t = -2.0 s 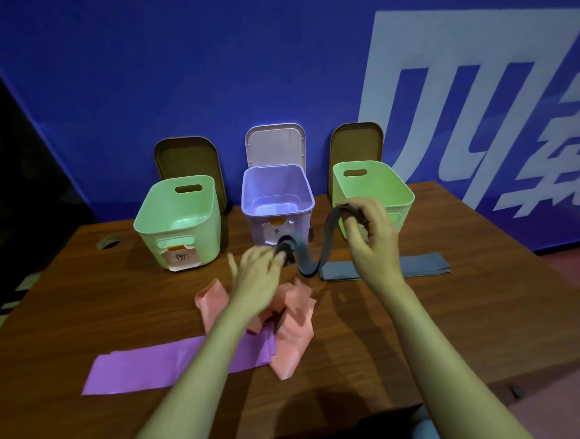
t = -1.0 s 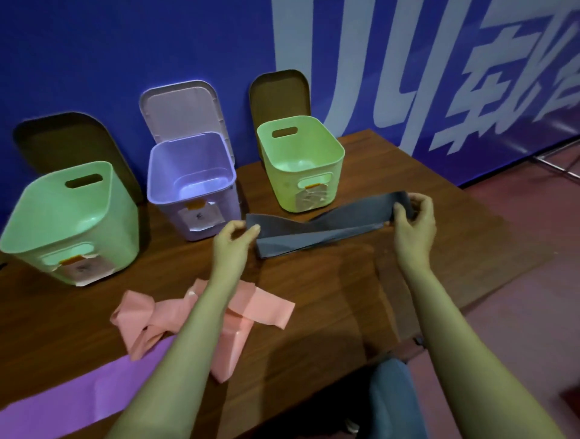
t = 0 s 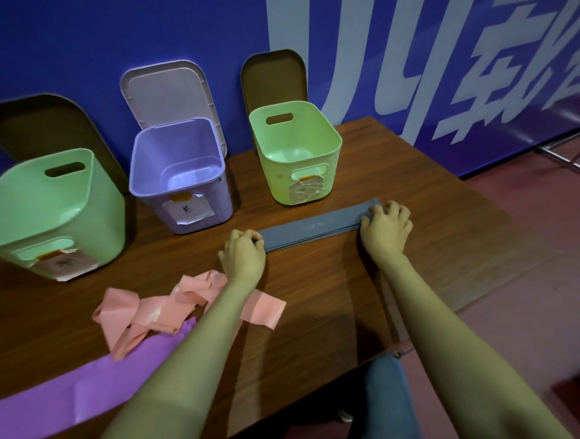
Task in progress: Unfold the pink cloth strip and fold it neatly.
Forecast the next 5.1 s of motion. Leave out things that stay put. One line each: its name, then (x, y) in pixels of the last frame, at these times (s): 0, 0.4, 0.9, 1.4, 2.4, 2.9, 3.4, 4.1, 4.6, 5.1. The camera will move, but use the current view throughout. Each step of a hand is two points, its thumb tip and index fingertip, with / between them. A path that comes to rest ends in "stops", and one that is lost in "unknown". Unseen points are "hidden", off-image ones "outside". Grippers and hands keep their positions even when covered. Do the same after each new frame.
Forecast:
pink cloth strip: (258, 307) (258, 307) (185, 298) (183, 296) (168, 244) (200, 289) (235, 313) (232, 317) (228, 322) (230, 313)
left hand: (258, 238)/(258, 237) (199, 318)/(200, 298) (165, 323)/(167, 303) (181, 309)/(165, 275) (81, 277)/(105, 276) (137, 316)/(134, 271) (178, 330)/(168, 306) (164, 330)/(148, 347) (168, 318)/(145, 311) (172, 327)/(156, 326)
right hand: (369, 215)/(374, 210) (241, 313)/(238, 299) (193, 294)/(193, 279) (166, 276)/(159, 276) (228, 237)/(228, 235) (259, 269)/(253, 244) (279, 293)/(292, 274) (313, 282)/(323, 280) (315, 279)/(320, 280) (322, 264)/(323, 267)

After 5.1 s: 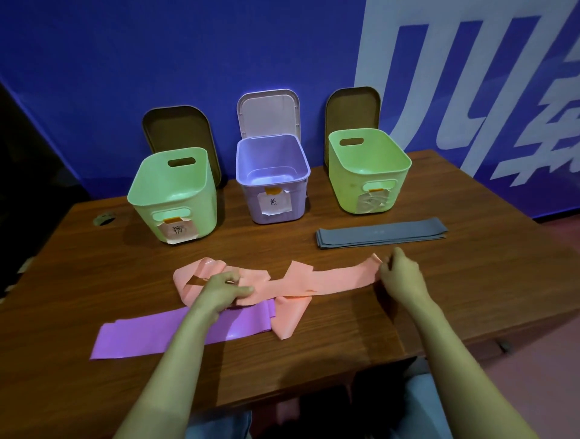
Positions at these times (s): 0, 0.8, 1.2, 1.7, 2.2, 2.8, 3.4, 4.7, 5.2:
pink cloth strip: (310, 283) (261, 225) (227, 235) (220, 247) (220, 252) stops
pink cloth strip: (204, 274) (204, 274) (204, 274) (204, 274) (196, 277) (195, 276) (263, 298) (271, 268) (270, 272)
left hand: (255, 291)/(244, 287) (190, 229)/(187, 224) (165, 245)/(167, 246) (167, 263)/(155, 259) (179, 278)/(183, 276) (200, 262)/(206, 258) (271, 296)/(283, 295) (270, 278)/(272, 251) (237, 246)/(230, 241)
right hand: (386, 261)/(387, 264) (341, 204)/(344, 203) (299, 222)/(301, 220) (293, 239)/(297, 233) (241, 268)/(237, 271) (264, 292)/(259, 276) (292, 259)/(279, 270) (305, 252)/(311, 250) (331, 283)/(326, 262)

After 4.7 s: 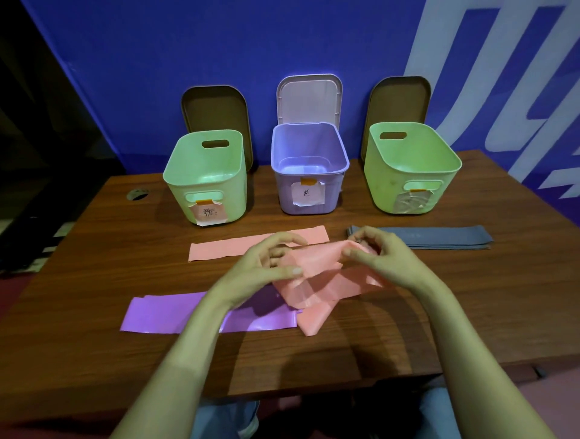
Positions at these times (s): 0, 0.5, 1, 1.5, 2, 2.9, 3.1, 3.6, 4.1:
pink cloth strip: (319, 267) (309, 270) (303, 274) (303, 242) (301, 268) (301, 269) (285, 277) (250, 242) (253, 242)
left hand: (305, 273)/(308, 245) (271, 236)/(265, 230) (262, 249)/(256, 247) (232, 232)/(229, 228) (233, 263)/(233, 258) (221, 264)/(224, 254) (201, 274)/(204, 264) (187, 247)/(182, 240) (194, 246)/(193, 239)
right hand: (342, 250)/(348, 248) (361, 284)/(358, 261) (355, 270)/(360, 256) (385, 244)/(378, 240) (383, 246)/(380, 232) (384, 258)/(381, 252) (372, 268)/(367, 265) (319, 224)/(319, 220) (323, 228)/(324, 220)

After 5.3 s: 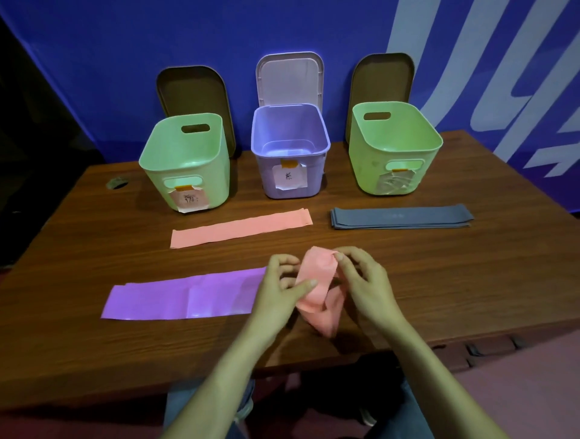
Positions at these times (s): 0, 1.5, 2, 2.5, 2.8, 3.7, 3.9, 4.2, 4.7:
pink cloth strip: (320, 285) (306, 268) (309, 267) (325, 268) (315, 259) (237, 221) (240, 225) stops
left hand: (315, 280)/(302, 264) (295, 276)/(295, 272) (281, 279)/(272, 280) (269, 271)/(255, 246) (237, 260)/(233, 251) (168, 228)/(174, 218) (173, 235)/(178, 226) (177, 239)/(183, 232) (203, 234)/(194, 228)
right hand: (338, 255)/(328, 259) (352, 239)/(352, 229) (378, 216)/(376, 230) (389, 249)/(398, 249) (378, 249)/(384, 255) (306, 199)/(306, 194) (305, 208)/(305, 202) (307, 211)/(307, 207) (298, 227)/(298, 218)

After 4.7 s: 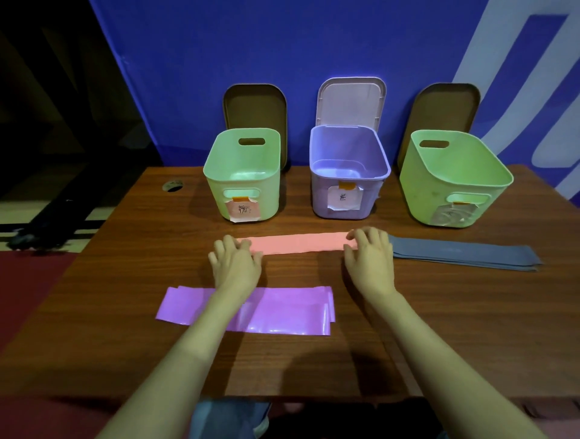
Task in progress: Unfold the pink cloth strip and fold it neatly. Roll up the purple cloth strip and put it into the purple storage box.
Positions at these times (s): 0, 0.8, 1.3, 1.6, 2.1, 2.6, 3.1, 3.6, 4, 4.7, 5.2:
purple cloth strips: (251, 310) (251, 310) (243, 309) (243, 310) (247, 306) (240, 306) (265, 302) (281, 302) (306, 304) (315, 295) (370, 257)
left hand: (257, 247)/(247, 240) (241, 318)/(237, 307) (176, 321)/(158, 315) (170, 310)/(156, 305) (180, 305)/(166, 305) (178, 299)/(169, 290) (254, 280)/(247, 267) (330, 301)/(319, 287) (292, 299)/(296, 289) (299, 290)/(300, 278) (381, 277)/(373, 244)
right hand: (352, 251)/(353, 242) (319, 295)/(315, 278) (325, 297)/(320, 289) (326, 298)/(320, 289) (325, 295)/(336, 284) (250, 322)/(247, 317) (297, 302)/(290, 295) (335, 302)/(327, 296) (326, 296)/(325, 288) (331, 291)/(320, 255) (379, 239)/(383, 228)

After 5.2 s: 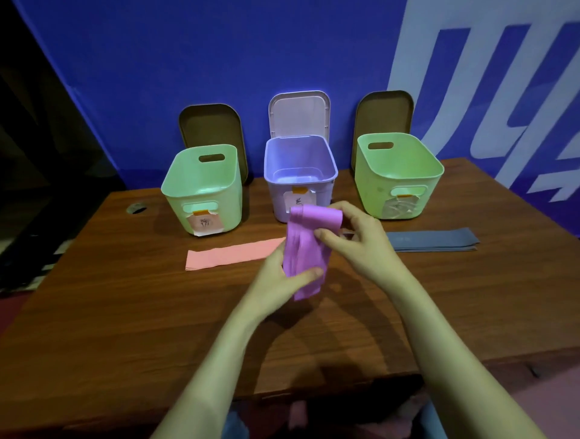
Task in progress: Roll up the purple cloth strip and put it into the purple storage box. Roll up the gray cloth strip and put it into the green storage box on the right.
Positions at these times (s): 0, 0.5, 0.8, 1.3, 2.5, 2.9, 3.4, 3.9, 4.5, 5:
gray cloth strip: (414, 240) (414, 240) (414, 240) (414, 240) (414, 240) (403, 241) (386, 238) (389, 248) (387, 249) (375, 253)
stack of gray cloth strips: (414, 244) (414, 244) (414, 244) (414, 244) (414, 244) (397, 247) (385, 243) (388, 253) (387, 254) (373, 258)
purple cloth strips: (308, 249) (299, 147) (300, 151) (292, 179) (305, 181) stops
left hand: (323, 267)/(314, 239) (306, 161)/(300, 154) (298, 166)/(290, 162) (289, 189)/(272, 184) (373, 218)/(369, 212) (354, 243)/(344, 247) (344, 229)/(334, 230) (390, 232)/(379, 230) (388, 247)/(385, 238) (361, 250)/(342, 254)
right hand: (315, 233)/(317, 222) (303, 133)/(306, 129) (304, 140)/(312, 128) (299, 173)/(299, 170) (411, 220)/(406, 208) (408, 255)/(403, 244) (351, 260)/(347, 243) (407, 251)/(414, 250) (406, 245)/(404, 237) (406, 247)/(405, 238)

